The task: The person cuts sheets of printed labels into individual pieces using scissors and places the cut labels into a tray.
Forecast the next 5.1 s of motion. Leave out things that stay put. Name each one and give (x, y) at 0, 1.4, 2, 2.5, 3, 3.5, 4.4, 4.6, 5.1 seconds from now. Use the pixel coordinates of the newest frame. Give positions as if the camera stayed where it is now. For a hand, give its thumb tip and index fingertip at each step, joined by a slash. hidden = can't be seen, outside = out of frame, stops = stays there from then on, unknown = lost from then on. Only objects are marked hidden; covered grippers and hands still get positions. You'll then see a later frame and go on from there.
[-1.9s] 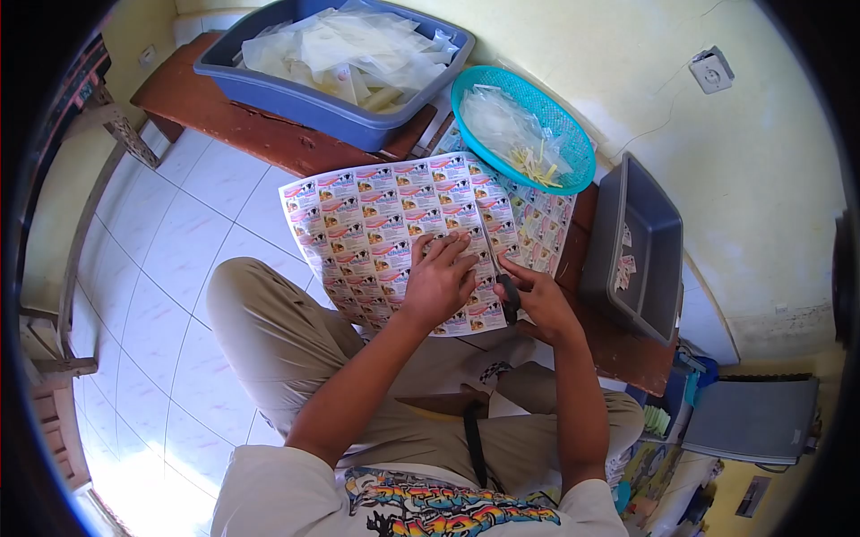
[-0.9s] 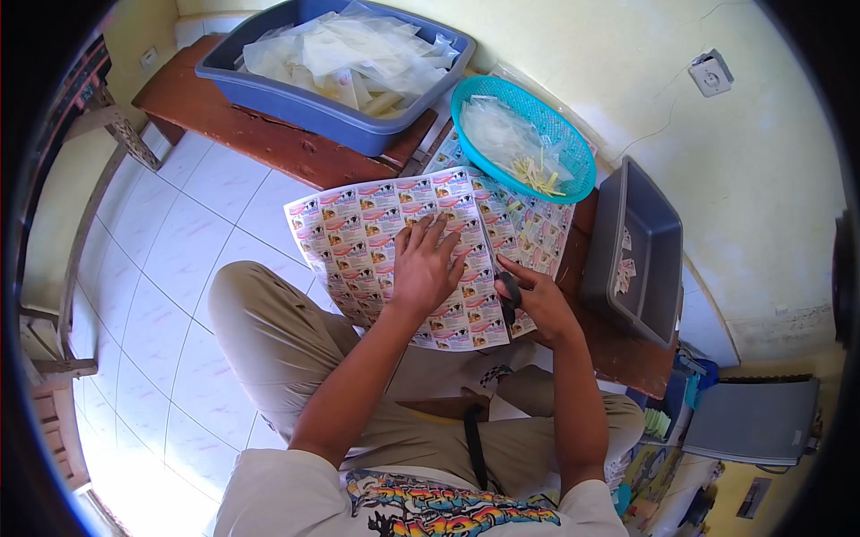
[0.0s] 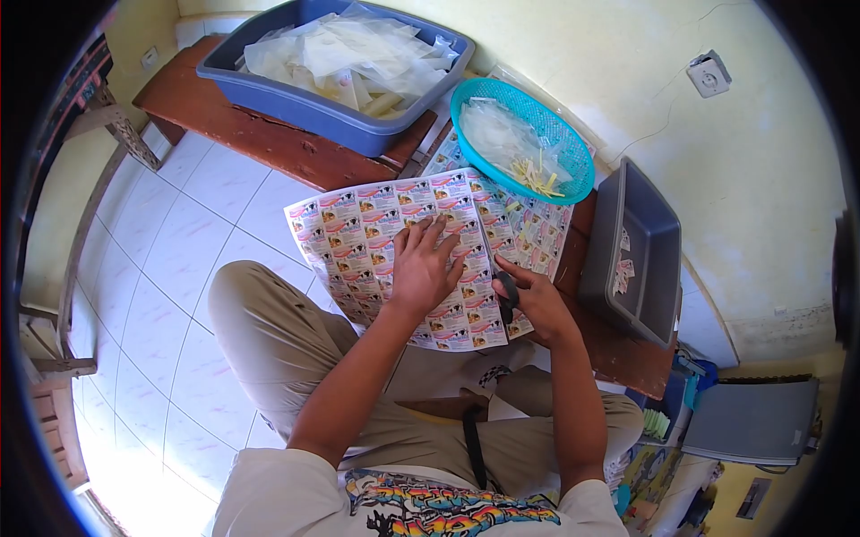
black-handled scissors: (500, 275) (499, 264) (500, 264) (499, 260) (497, 260) (496, 258) (494, 249) stops
right hand: (491, 284)/(497, 259) (491, 271)/(493, 246) (491, 270)/(492, 245) (489, 267)/(490, 242) (487, 267)/(490, 241) (485, 269)/(489, 240) (483, 252)/(485, 230) stops

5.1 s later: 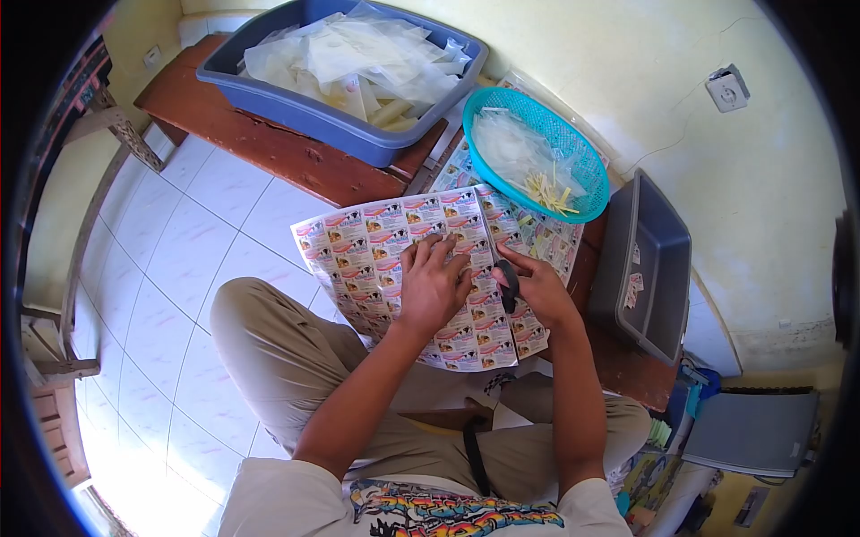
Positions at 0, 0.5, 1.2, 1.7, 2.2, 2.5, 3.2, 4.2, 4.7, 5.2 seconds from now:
black-handled scissors: (503, 267) (504, 265) (504, 258) (509, 263) (534, 304) (534, 324) (531, 344) (542, 356) (542, 347) (556, 400)
right hand: (492, 272)/(495, 246) (492, 272)/(495, 246) (491, 264)/(491, 239) (494, 269)/(496, 238) (505, 297)/(513, 259) (498, 312)/(505, 272) (496, 322)/(499, 284) (510, 327)/(513, 292) (514, 327)/(516, 292) (507, 274)/(520, 239)

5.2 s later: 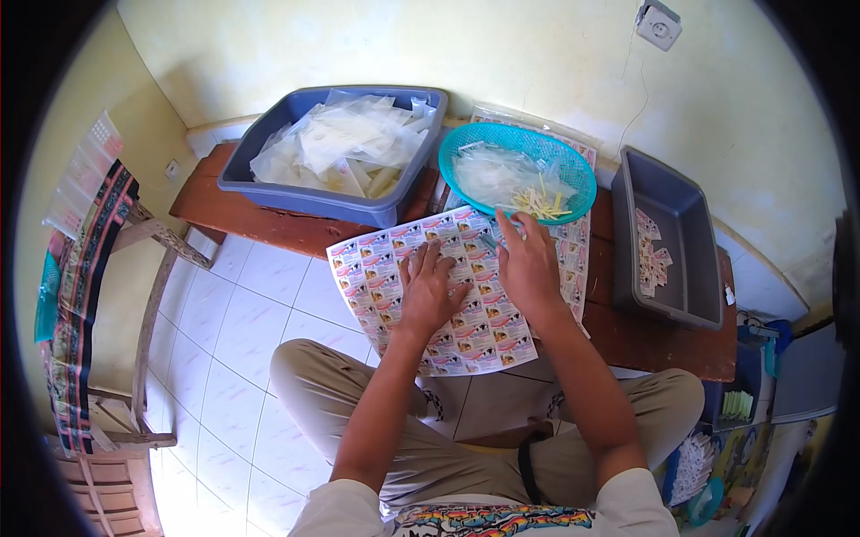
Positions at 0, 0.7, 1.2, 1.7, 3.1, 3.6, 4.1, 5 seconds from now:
black-handled scissors: (492, 246) (492, 246) (492, 246) (492, 246) (553, 289) (585, 301) stops
strip of printed labels: (527, 261) (527, 261) (527, 261) hidden hidden (526, 322) (536, 320) (546, 306)
left hand: (464, 288)/(450, 258) (470, 278)/(456, 249) (469, 272)/(456, 243) (467, 265)/(458, 237) (513, 316)/(514, 289) (537, 324)/(539, 298) (544, 329)/(541, 296) (560, 332)/(570, 311)
right hand: (502, 251)/(500, 215) (513, 213)/(501, 200) (503, 226)/(492, 214) (500, 241)/(494, 215) (532, 314)/(536, 284) (552, 342)/(565, 308) (557, 343)/(574, 308) (577, 334)/(582, 331)

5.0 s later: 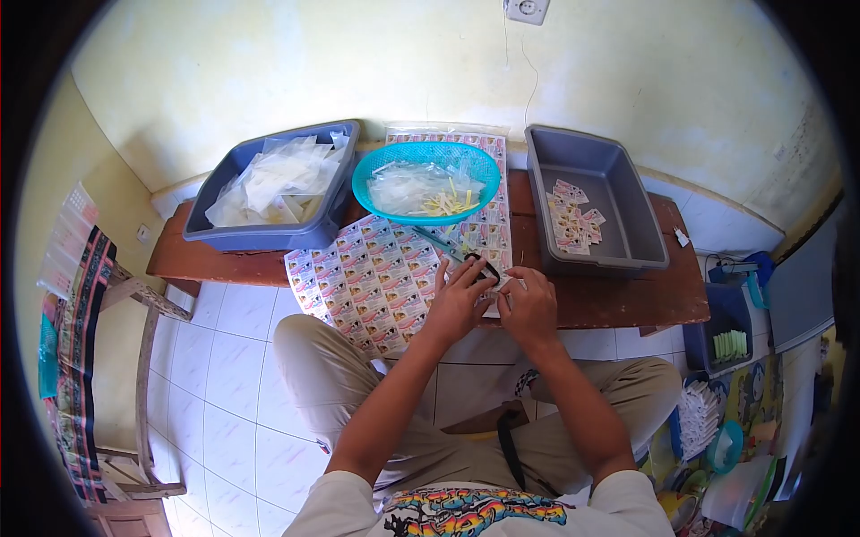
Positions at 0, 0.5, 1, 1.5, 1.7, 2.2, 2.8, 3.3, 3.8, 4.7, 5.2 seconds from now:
strip of printed labels: (494, 291) (498, 272) (493, 306) (495, 310) (497, 315) (505, 306) (497, 261) (489, 202) (470, 178) (491, 199) (475, 234)
left hand: (488, 300)/(492, 279) (482, 281)/(484, 273) (479, 273)/(481, 263) (485, 319)/(486, 303) (486, 328)/(490, 311) (492, 314)/(495, 309) (483, 267)/(484, 260) (473, 213)/(474, 202) (457, 171)/(459, 158) (449, 208)/(455, 193) (440, 219)/(449, 205)
right hand: (502, 297)/(506, 293) (511, 274)/(512, 265) (508, 260)/(503, 258) (512, 308)/(508, 297) (516, 319)/(508, 306) (521, 315)/(516, 307) (512, 257)/(515, 254) (508, 201)/(511, 197) (499, 176)/(502, 158) (509, 196)/(500, 178) (495, 207)/(486, 196)

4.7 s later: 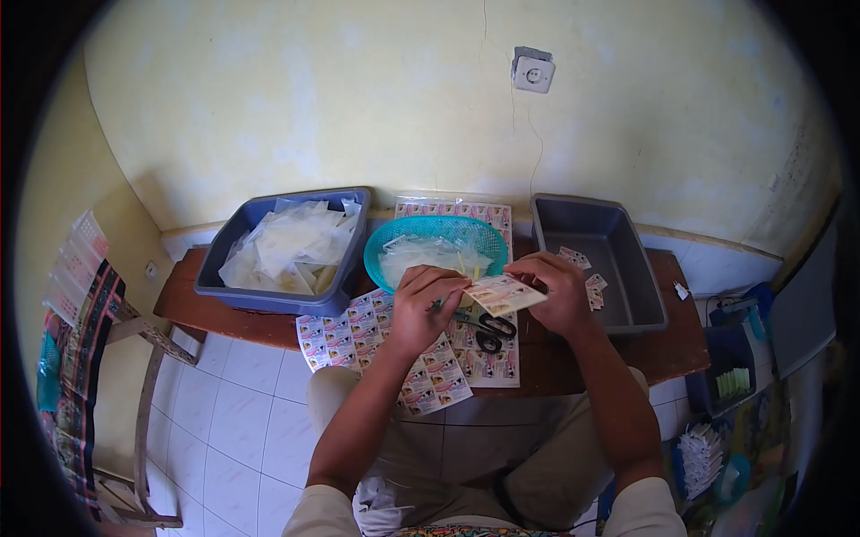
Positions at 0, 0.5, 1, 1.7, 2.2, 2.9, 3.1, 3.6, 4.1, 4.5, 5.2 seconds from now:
strip of printed labels: (501, 293) (487, 326) (457, 341) (455, 270) (439, 288) (448, 287) (450, 287) (428, 291) stops
left hand: (460, 295)/(466, 282) (452, 307)/(462, 297) (433, 303)/(435, 286) (434, 264)/(437, 255) (430, 277)/(437, 269) (445, 306)/(444, 264) (446, 310)/(445, 266) (428, 313)/(420, 274) stops
right hand: (517, 284)/(509, 268) (504, 294)/(495, 285) (486, 296)/(481, 288) (488, 285)/(474, 276) (491, 270)/(474, 259) (483, 298)/(468, 258) (481, 300)/(468, 256) (486, 308)/(480, 269) (488, 346)/(483, 313) (483, 349)/(475, 317) (495, 354)/(488, 334)

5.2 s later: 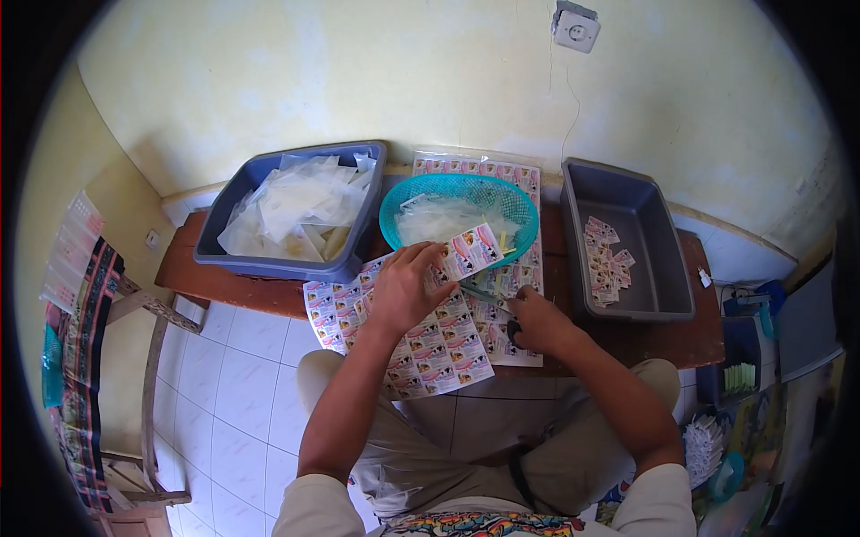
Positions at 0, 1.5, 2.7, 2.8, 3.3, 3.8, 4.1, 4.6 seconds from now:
black-handled scissors: (500, 303) (518, 329) (514, 330) stops
strip of printed labels: (447, 263) (467, 285) (471, 288) stops
left hand: (450, 287)/(441, 246) (465, 307)/(455, 266) (470, 310)/(461, 270) stops
right hand: (520, 332)/(514, 308) (517, 368)/(513, 309) stops

